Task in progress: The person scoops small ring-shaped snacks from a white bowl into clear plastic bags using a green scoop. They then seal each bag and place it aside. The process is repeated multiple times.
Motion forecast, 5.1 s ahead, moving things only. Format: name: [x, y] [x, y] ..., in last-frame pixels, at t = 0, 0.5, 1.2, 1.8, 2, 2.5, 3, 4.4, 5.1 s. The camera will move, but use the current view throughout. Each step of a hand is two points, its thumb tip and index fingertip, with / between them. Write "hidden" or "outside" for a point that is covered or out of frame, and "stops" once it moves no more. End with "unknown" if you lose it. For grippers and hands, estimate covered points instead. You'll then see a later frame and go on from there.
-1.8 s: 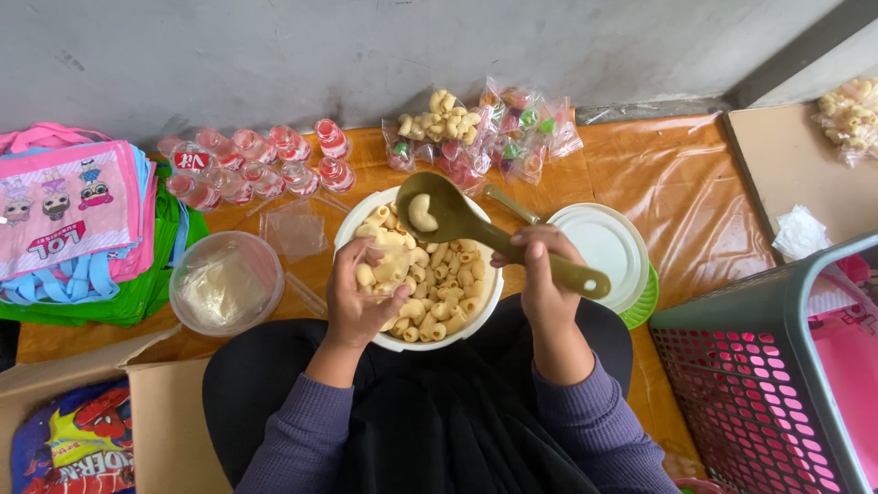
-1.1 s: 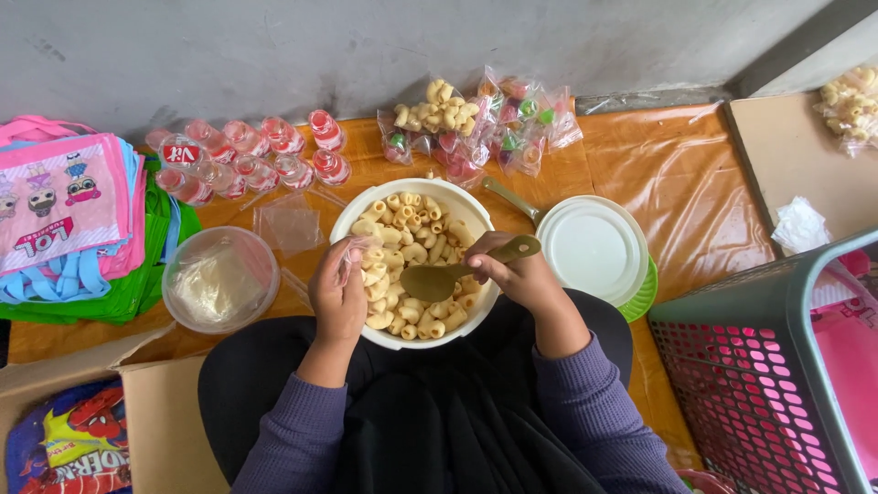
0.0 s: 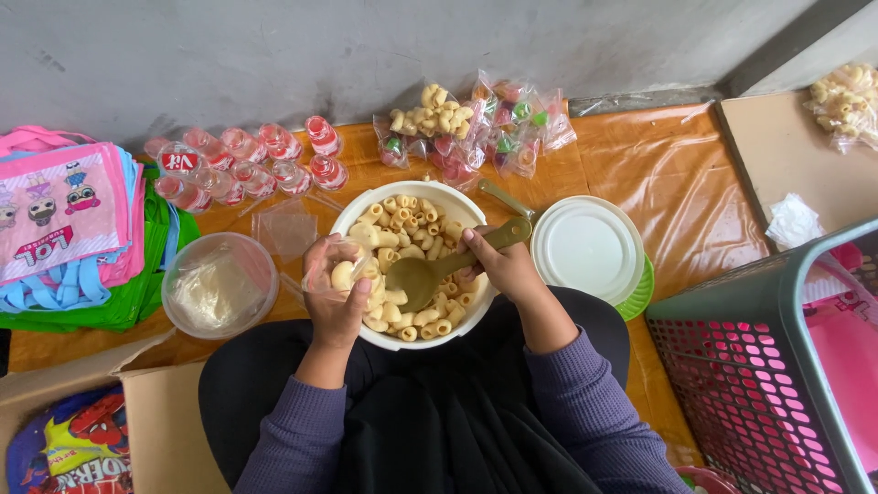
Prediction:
green plastic scoop: [450, 263] [463, 239] [480, 249] [464, 258] [461, 255] [450, 229] [449, 232] [453, 255] [451, 237]
clear zip bag of snacks: [350, 270] [355, 270] [367, 263] stops
left hand: [367, 282]/[331, 238] [380, 284]/[343, 237] [389, 274]/[356, 235] [386, 277]/[358, 238] [386, 279]/[358, 238] [378, 276]/[352, 239] [383, 279]/[350, 239] [384, 279]/[353, 241] [391, 285]/[356, 241]
right hand: [467, 230]/[459, 248] [503, 212]/[483, 228] [495, 233]/[484, 242] [472, 233]/[465, 248] [462, 238]/[461, 247] [456, 238]/[450, 234] [483, 214]/[466, 222] [463, 235]/[455, 245] [483, 269]/[472, 254]

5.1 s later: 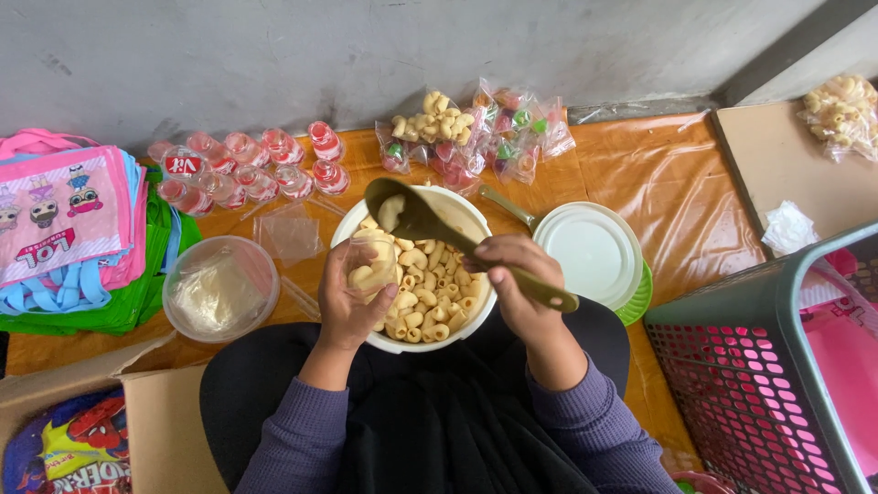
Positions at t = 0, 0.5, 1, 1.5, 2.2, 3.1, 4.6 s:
green plastic scoop: [456, 239] [463, 256] [436, 272] [435, 273] [468, 246] [487, 245] [479, 253]
right hand: [486, 271]/[475, 256] [458, 265]/[457, 258] [430, 295]/[428, 291] [420, 289]/[417, 281] [494, 220]/[479, 234] [498, 241]/[486, 245] [480, 248]/[474, 252]

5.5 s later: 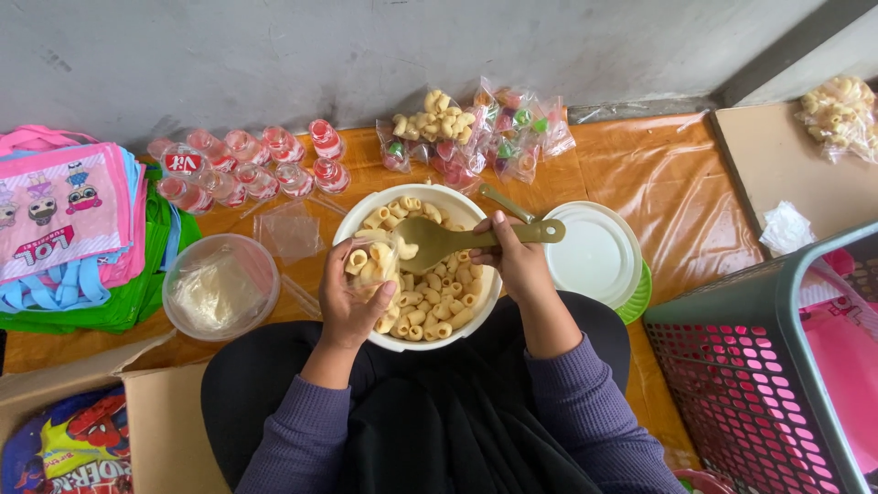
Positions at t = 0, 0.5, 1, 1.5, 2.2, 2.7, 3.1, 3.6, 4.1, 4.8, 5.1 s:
green plastic scoop: [466, 240] [454, 257] [444, 263] [447, 269] stops
clear zip bag of snacks: [372, 262] [370, 267] [369, 267] [417, 281] [424, 271] [436, 296] [418, 271] [415, 276] [414, 276] stops
left hand: [392, 282]/[355, 238] [400, 286]/[362, 239] [396, 285]/[353, 246] [415, 323]/[401, 245] [453, 321]/[416, 247] [429, 284]/[421, 247] [433, 278]/[412, 238] [442, 293]/[421, 252] [436, 297]/[410, 247] [427, 290]/[416, 253] [429, 292]/[421, 257]
right hand: [500, 214]/[479, 228] [474, 284]/[462, 272] [460, 274]/[431, 272] [431, 277]/[432, 269] [453, 252]/[459, 256] [447, 244]/[429, 237] [443, 259]/[442, 239] [431, 278]/[429, 247] [456, 240]/[462, 219] [431, 293]/[425, 258] [436, 279]/[433, 272]

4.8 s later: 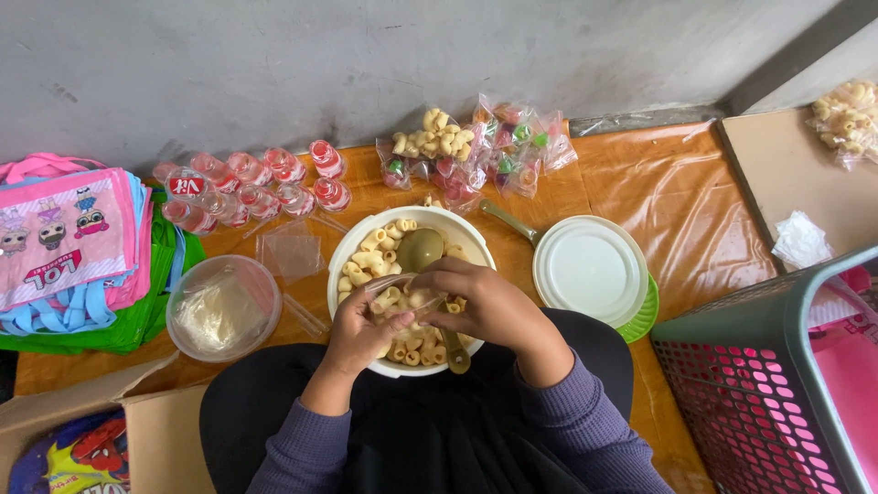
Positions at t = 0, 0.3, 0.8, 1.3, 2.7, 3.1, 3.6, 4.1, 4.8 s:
left hand: [418, 316]/[406, 277] [418, 318]/[411, 282] [414, 320]/[402, 278] [389, 294]/[391, 273] [407, 302]/[401, 283] [403, 296]/[401, 285] [397, 298]/[395, 287] [386, 291]/[389, 286] [391, 292]/[393, 285]
right hand: [418, 322]/[411, 287] [423, 307]/[421, 300] [418, 300]/[419, 281] [424, 288]/[424, 278] [411, 290]/[411, 284] [409, 288]/[408, 285] [409, 285]/[410, 283] [410, 284]/[413, 282] [398, 292]/[404, 287]

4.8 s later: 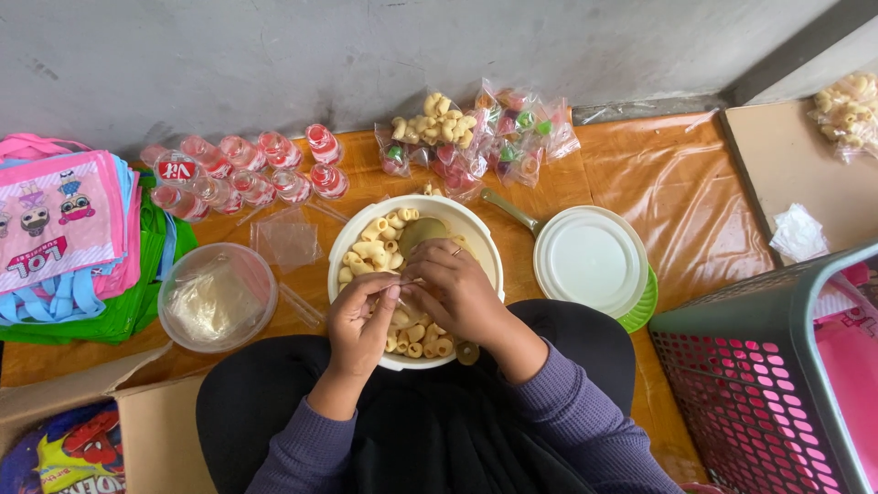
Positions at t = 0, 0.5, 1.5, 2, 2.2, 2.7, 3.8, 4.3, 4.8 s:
clear zip bag of snacks: [405, 309] [405, 307] [477, 96] stops
empty clear zip bag: hidden hidden hidden hidden hidden hidden [214, 318] [361, 343] [377, 333]
empty clear zip bags: hidden hidden hidden hidden hidden hidden [187, 320] [349, 350] [367, 337]
left hand: [395, 286]/[396, 280] [380, 289]/[387, 287] [226, 305]/[228, 320] [245, 326]/[220, 309] [244, 324]/[223, 306] [239, 318]/[228, 314] [171, 324]/[175, 309] [357, 344]/[347, 343] [363, 339]/[354, 345]
right hand: [402, 287]/[408, 282] [426, 272]/[431, 271] [527, 198]/[525, 174] [442, 243]/[460, 208] [432, 246]/[449, 211] [432, 240]/[452, 209] [429, 235]/[440, 206] [384, 323]/[393, 293] [412, 293]/[412, 287]

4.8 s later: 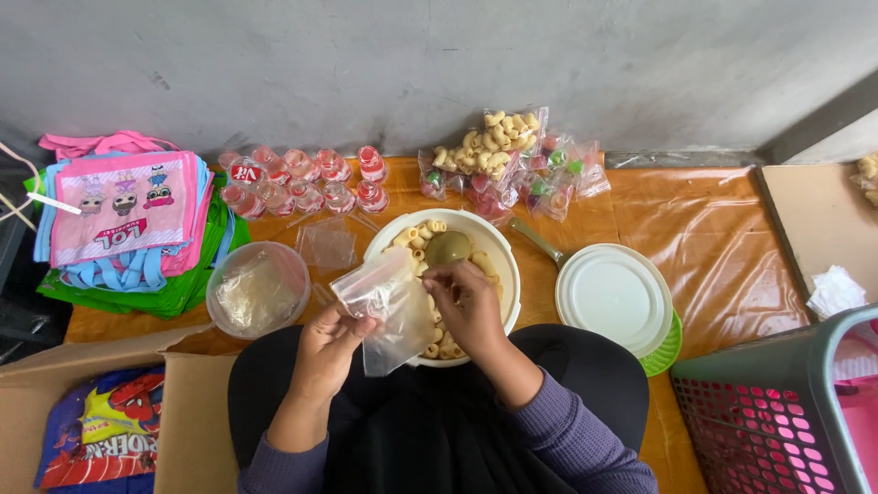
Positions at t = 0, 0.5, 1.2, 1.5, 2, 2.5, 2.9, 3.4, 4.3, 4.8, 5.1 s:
empty clear zip bag: [391, 313] [383, 287] [391, 340] [452, 258] [503, 237] [431, 331] [447, 361] [437, 336] [422, 345] [440, 315] [415, 313]
empty clear zip bags: [381, 305] [380, 287] [375, 320] [268, 265] [252, 287] stops
left hand: [378, 315]/[370, 320] [386, 319]/[361, 330] [389, 329]/[397, 316] [239, 268]/[232, 271] [334, 317]/[288, 328] [414, 318]/[402, 261] [439, 320]/[432, 322] [435, 314]/[431, 314] [433, 324]/[408, 324] [400, 312]/[406, 323] [357, 319]/[369, 292]
right hand: [427, 282]/[427, 277] [406, 323]/[424, 300] [404, 323]/[400, 319] [492, 244]/[493, 247] [543, 235]/[543, 234] [451, 295]/[449, 287] [434, 336]/[433, 295] [451, 281]/[455, 273] [449, 318]/[449, 318] [486, 272]/[485, 303] [481, 343]/[468, 314]

